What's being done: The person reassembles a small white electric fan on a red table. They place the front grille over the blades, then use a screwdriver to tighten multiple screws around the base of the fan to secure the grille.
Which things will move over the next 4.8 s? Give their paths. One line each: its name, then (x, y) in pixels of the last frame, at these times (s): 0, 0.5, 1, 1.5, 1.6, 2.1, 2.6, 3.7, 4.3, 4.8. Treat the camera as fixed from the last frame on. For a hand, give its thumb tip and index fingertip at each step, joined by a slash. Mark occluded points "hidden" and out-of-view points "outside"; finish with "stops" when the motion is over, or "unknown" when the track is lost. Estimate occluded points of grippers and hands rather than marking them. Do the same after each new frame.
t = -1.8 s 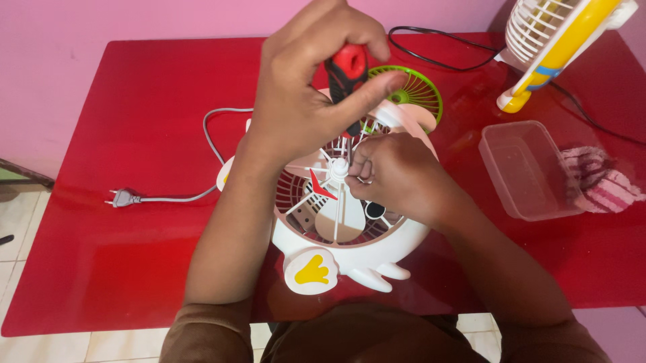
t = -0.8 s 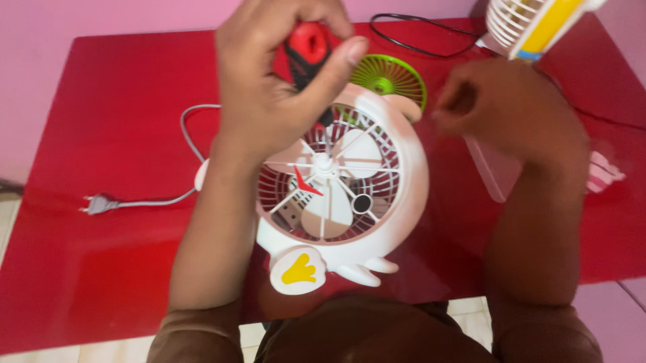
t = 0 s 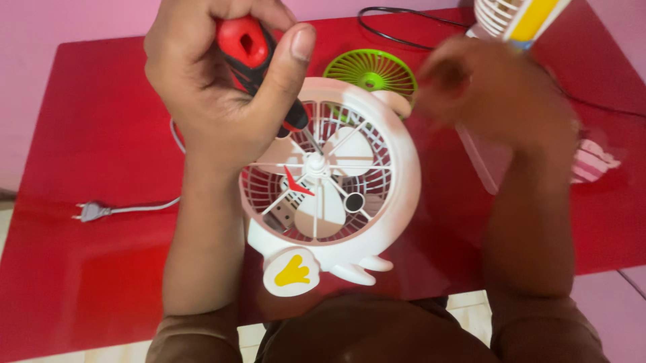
red and black screwdriver: (258, 73) (227, 68) (231, 68) (264, 79) (269, 64) (319, 73) (322, 74) (315, 102) (314, 97) (321, 110)
small white plastic peg: (316, 161) (317, 153) (318, 154) (347, 121) (365, 107) (409, 97) (404, 102) (393, 102) (434, 104) (430, 95)
left hand: (304, 21)/(268, 39) (273, 24)/(237, 38) (272, 34)/(247, 35) (237, 2)/(243, 4) (246, 0)/(255, 3) (378, 131)/(383, 87) (380, 123)/(384, 96) (369, 108)/(364, 94) (374, 99)/(368, 88) (382, 115)/(382, 99)
right hand: (421, 104)/(428, 85) (317, 174)/(320, 149) (313, 171)/(318, 150) (346, 131)/(342, 117) (363, 117)/(358, 102) (417, 99)/(405, 82) (407, 110)/(394, 90) (386, 127)/(391, 84) (392, 111)/(393, 98) (381, 112)/(385, 103)

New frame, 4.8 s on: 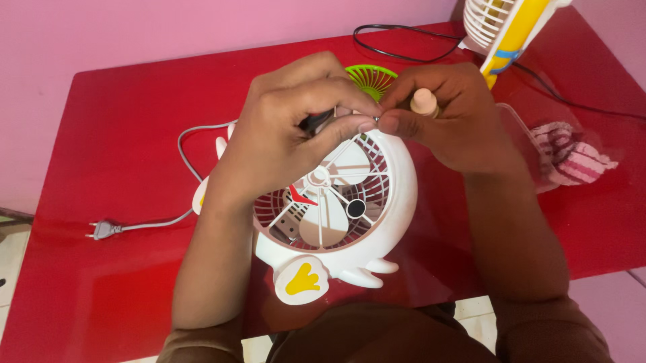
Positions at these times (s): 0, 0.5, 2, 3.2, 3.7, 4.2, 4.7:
white duck-shaped electric fan: (321, 190) (321, 190) (321, 190) (339, 156) (338, 121) (349, 121) (356, 118)
red and black screwdriver: (319, 120) (305, 245) (321, 271) (223, 118) (231, 101) (249, 105) (253, 109)
small white plastic peg: (424, 103) (570, 81) (480, 140) stops
round white cap: hidden hidden hidden hidden (368, 221) (368, 221) (471, 218)
left hand: (377, 123)/(376, 109) (363, 258)/(361, 236) (350, 235)/(337, 223) (271, 139)/(253, 92) (267, 121)/(253, 74) (293, 143)/(262, 91) (297, 140)/(273, 86)
right hand: (378, 121)/(381, 112) (536, 107)/(550, 105) (504, 89)/(501, 90) (392, 100)/(402, 79) (372, 102)/(392, 49) (409, 128)/(430, 62) (373, 228)/(365, 212)

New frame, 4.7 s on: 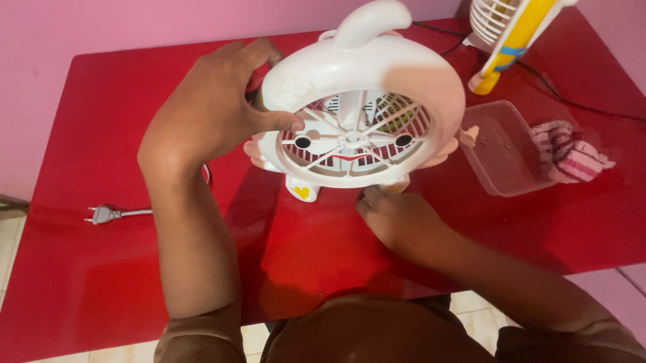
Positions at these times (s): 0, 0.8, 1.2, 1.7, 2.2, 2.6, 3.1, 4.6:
white duck-shaped electric fan: (355, 109) (375, 103) (389, 117) (384, 182) (357, 188) (345, 178) (346, 150) (348, 133)
red and black screwdriver: (254, 97) (262, 91) (272, 126) (270, 230) (259, 185) (193, 209) (204, 193) (295, 192)
round white cap: (471, 209) (576, 209) (567, 203) (555, 201) stops
white U-shaped fan handle: hidden hidden hidden (388, 168) (336, 239) (321, 238) (316, 219) (338, 183)
left hand: (297, 129)/(274, 74) (308, 129)/(291, 78) (314, 156)/(310, 89) (298, 231)/(295, 189) (272, 207)/(273, 192) (264, 186)/(263, 174) (269, 165)/(273, 147) (319, 187)/(311, 178)
right hand: (370, 219)/(363, 203) (569, 206)/(582, 194) (564, 199)/(585, 177) (452, 213)/(462, 166) (420, 208)/(428, 163) (413, 202)/(406, 169) (403, 166)/(392, 133) (355, 192)/(362, 137)

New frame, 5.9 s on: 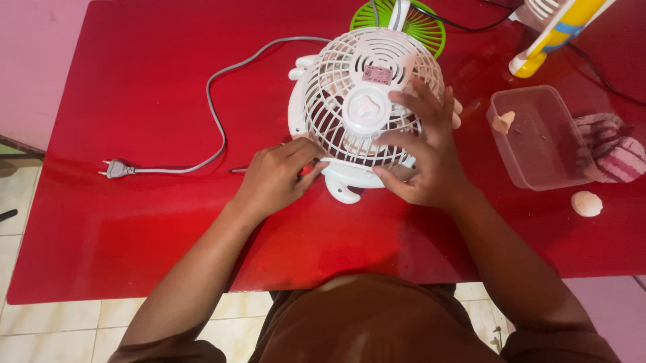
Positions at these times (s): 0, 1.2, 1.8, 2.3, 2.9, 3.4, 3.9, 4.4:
red and black screwdriver: (303, 169) (290, 169) (316, 177) (382, 142) (368, 150) (349, 151) (356, 147) (357, 147)
white U-shaped fan handle: (351, 166) (535, 119) stops
left hand: (324, 165)/(319, 154) (316, 164)/(304, 159) (314, 168)/(319, 138) (339, 185)/(341, 175) (342, 188)/(341, 178) (344, 193)/(330, 183) (350, 192)/(337, 186) (350, 190)/(337, 184)
right hand: (376, 171)/(379, 146) (573, 119)/(585, 122) (333, 222)/(333, 183) (368, 170)/(361, 149) (353, 180)/(350, 153) (344, 179)/(349, 134) (360, 153)/(360, 121) (372, 147)/(352, 130)

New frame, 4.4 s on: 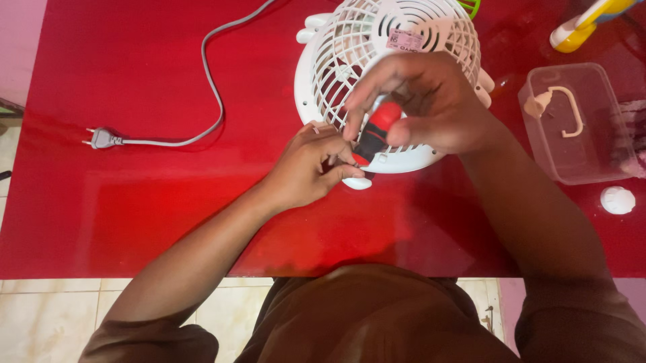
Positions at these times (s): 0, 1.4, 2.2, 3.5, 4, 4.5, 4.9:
left hand: (360, 177)/(347, 171) (364, 181)/(358, 168) (380, 168)/(371, 116) (366, 165)/(372, 148) (375, 169)/(360, 140) (368, 170)/(376, 148) (370, 170)/(374, 123)
right hand: (394, 132)/(371, 112) (375, 159)/(362, 149) (387, 118)/(333, 140) (387, 103)/(322, 128) (388, 112)/(325, 139) (387, 112)/(332, 144) (388, 110)/(343, 148)

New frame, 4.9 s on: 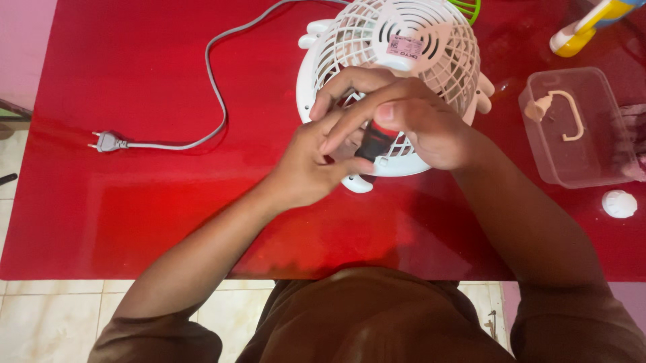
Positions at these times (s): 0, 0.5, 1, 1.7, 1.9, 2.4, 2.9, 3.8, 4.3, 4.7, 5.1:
left hand: (369, 171)/(373, 124) (372, 169)/(378, 123) (374, 175)/(371, 109) (376, 170)/(360, 144) (369, 164)/(376, 146) (374, 171)/(367, 135) (368, 164)/(370, 145) (366, 160)/(370, 143) (372, 171)/(367, 135) (367, 168)/(366, 143) (375, 169)/(348, 156)
right hand: (386, 112)/(342, 149) (378, 97)/(338, 145) (379, 103)/(339, 145) (375, 112)/(340, 147) (376, 111)/(341, 146) (385, 114)/(344, 149) (376, 103)/(349, 151) (374, 102)/(348, 146) (371, 113)/(343, 149) stops

